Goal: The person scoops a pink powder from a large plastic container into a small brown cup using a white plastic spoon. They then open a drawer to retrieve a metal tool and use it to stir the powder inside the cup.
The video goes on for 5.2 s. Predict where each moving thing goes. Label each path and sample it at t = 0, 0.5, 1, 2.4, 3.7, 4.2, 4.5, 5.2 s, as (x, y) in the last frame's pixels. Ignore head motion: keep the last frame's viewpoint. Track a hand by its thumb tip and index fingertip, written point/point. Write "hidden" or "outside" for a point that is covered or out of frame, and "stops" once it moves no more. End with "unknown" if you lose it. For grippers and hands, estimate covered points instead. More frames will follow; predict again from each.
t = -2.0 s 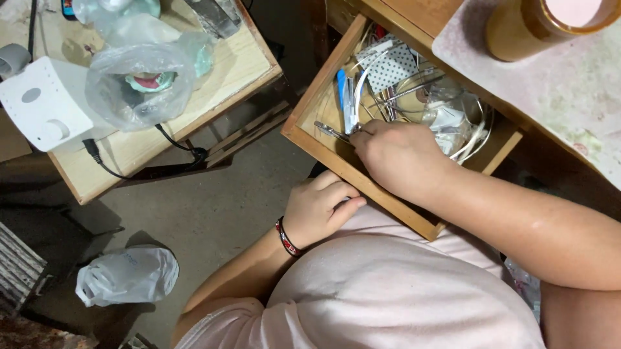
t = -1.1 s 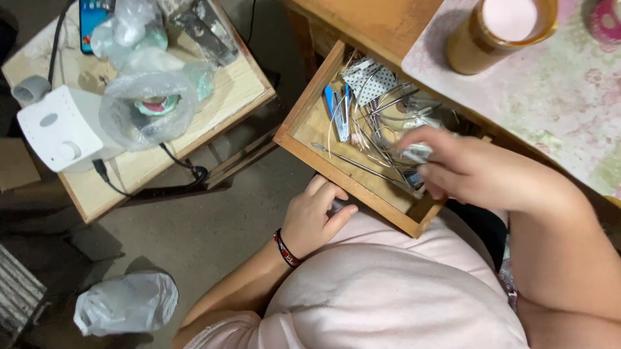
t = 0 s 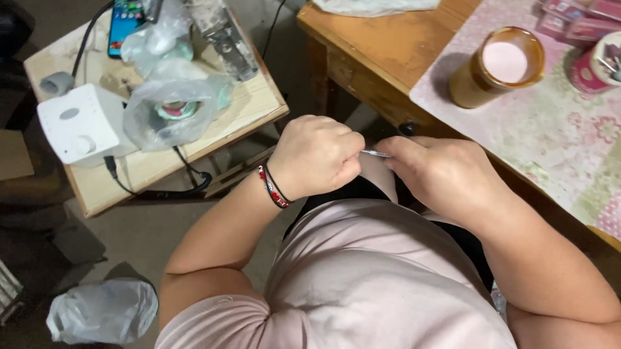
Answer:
slim metal spatula: (378, 154) (333, 138) (322, 147) (366, 134) (553, 22) (557, 37) (558, 29) (542, 39)
left hand: (345, 151)/(335, 157) (281, 140)/(267, 147) (287, 151)/(283, 159) (293, 150)/(291, 156) (453, 129)/(453, 43) (497, 111)/(497, 39) (498, 108)/(496, 38) (502, 108)/(496, 39)
right hand: (391, 160)/(384, 147) (346, 141)/(341, 130) (334, 143)/(335, 138) (381, 131)/(387, 138) (547, 21)/(543, 27) (541, 34)/(541, 46) (548, 25)/(546, 34) (533, 32)/(530, 42)

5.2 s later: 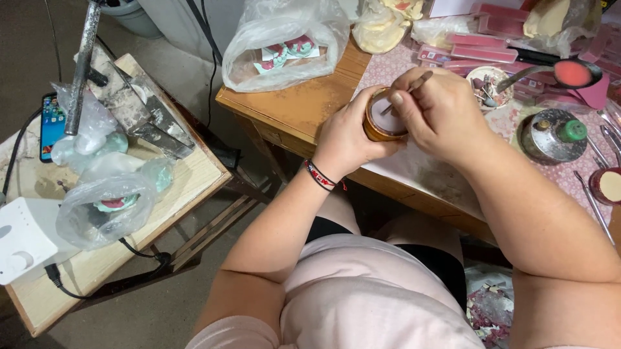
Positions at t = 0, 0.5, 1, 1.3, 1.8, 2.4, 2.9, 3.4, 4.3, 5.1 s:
slim metal spatula: (408, 92) (405, 96) (407, 95) (410, 85) (404, 99) (418, 81) (407, 92) (409, 99) (419, 87) (418, 86)
right hand: (398, 89)/(400, 94) (397, 95)/(396, 98) (398, 93)/(400, 99) (400, 82)/(403, 89) (394, 95)/(398, 99) (409, 77)/(411, 89) (399, 90)/(398, 94) (399, 97)/(401, 100) (410, 83)/(410, 91) (409, 82)/(410, 88)

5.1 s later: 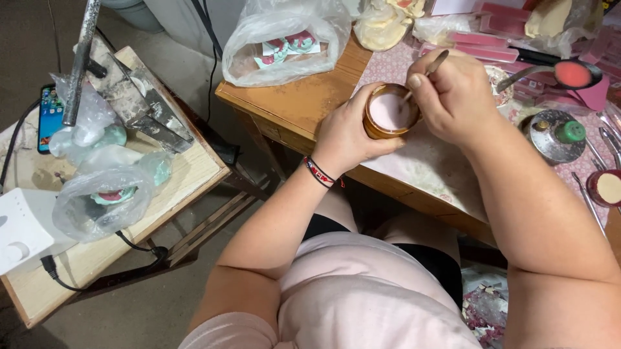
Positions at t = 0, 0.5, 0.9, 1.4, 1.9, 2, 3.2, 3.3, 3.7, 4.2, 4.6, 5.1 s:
slim metal spatula: (422, 81) (415, 86) (411, 93) (421, 94) (423, 79) (413, 90) (415, 100) (422, 92) (424, 84) (415, 88) (412, 97) (422, 95)
right hand: (413, 77)/(413, 84) (407, 85)/(405, 87) (404, 90)/(401, 92) (412, 88)/(410, 96) (411, 81)/(409, 87) (404, 91)/(399, 92) (405, 98)/(403, 104) (413, 87)/(412, 95) (413, 83)/(411, 89) (407, 87)/(404, 91) (405, 94)/(400, 99) (413, 92)/(412, 103)

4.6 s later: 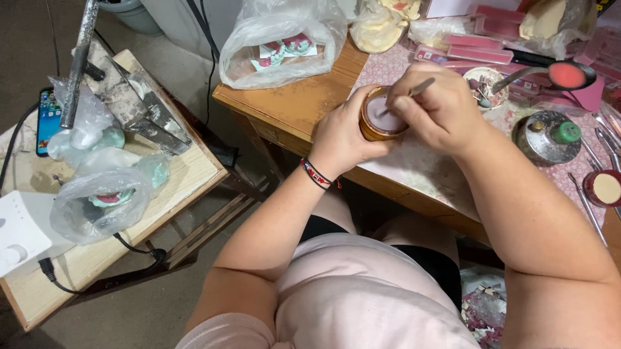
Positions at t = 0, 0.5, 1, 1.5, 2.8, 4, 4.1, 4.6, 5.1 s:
slim metal spatula: (407, 97) (416, 96) (418, 81) (411, 90) (419, 82) (420, 77) (408, 94) (415, 92) (416, 82)
right hand: (399, 95)/(395, 99) (407, 93)/(406, 103) (410, 80)/(408, 86) (404, 90)/(399, 93) (410, 79)/(410, 87) (408, 81)/(406, 87) (401, 93)/(396, 97) (404, 92)/(402, 101) (406, 83)/(404, 87)

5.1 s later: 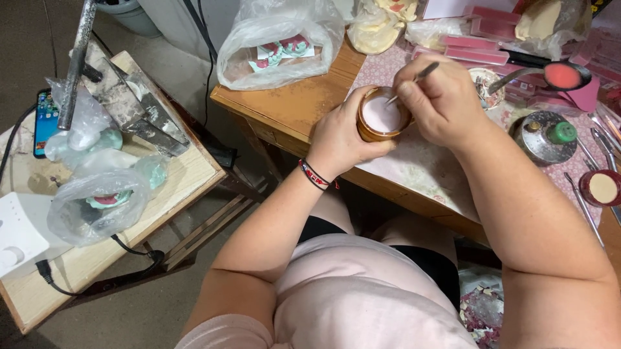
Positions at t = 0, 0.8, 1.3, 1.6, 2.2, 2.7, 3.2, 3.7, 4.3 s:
slim metal spatula: (412, 82) (405, 94) (411, 97) (403, 101) (414, 84) (407, 89) (404, 101) (412, 95) (407, 94)
right hand: (402, 83)/(401, 87) (398, 94)/(394, 96) (401, 97)/(397, 104) (395, 100)/(391, 106) (403, 85)/(401, 91) (399, 89)/(394, 94) (396, 103)/(389, 108) (405, 90)/(403, 97) (398, 93)/(394, 96)

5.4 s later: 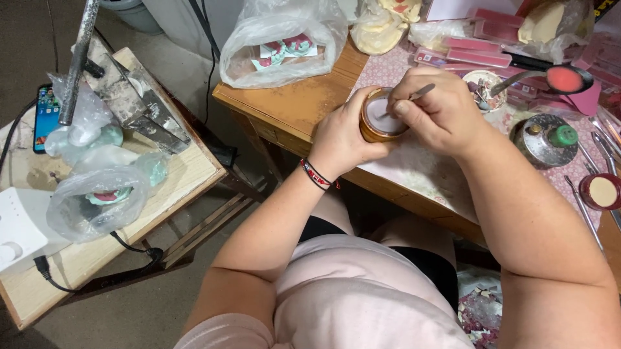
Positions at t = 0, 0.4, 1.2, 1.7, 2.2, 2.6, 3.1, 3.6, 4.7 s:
slim metal spatula: (408, 101) (408, 100) (409, 99) (414, 99) (419, 83) (419, 81) (409, 97) stops
right hand: (401, 99)/(397, 105) (399, 100)/(396, 105) (402, 98)/(396, 101) (403, 102)/(402, 111) (410, 82)/(408, 88) (409, 82)/(406, 88) (400, 98)/(394, 102) (403, 99)/(402, 106) (404, 95)/(397, 102)

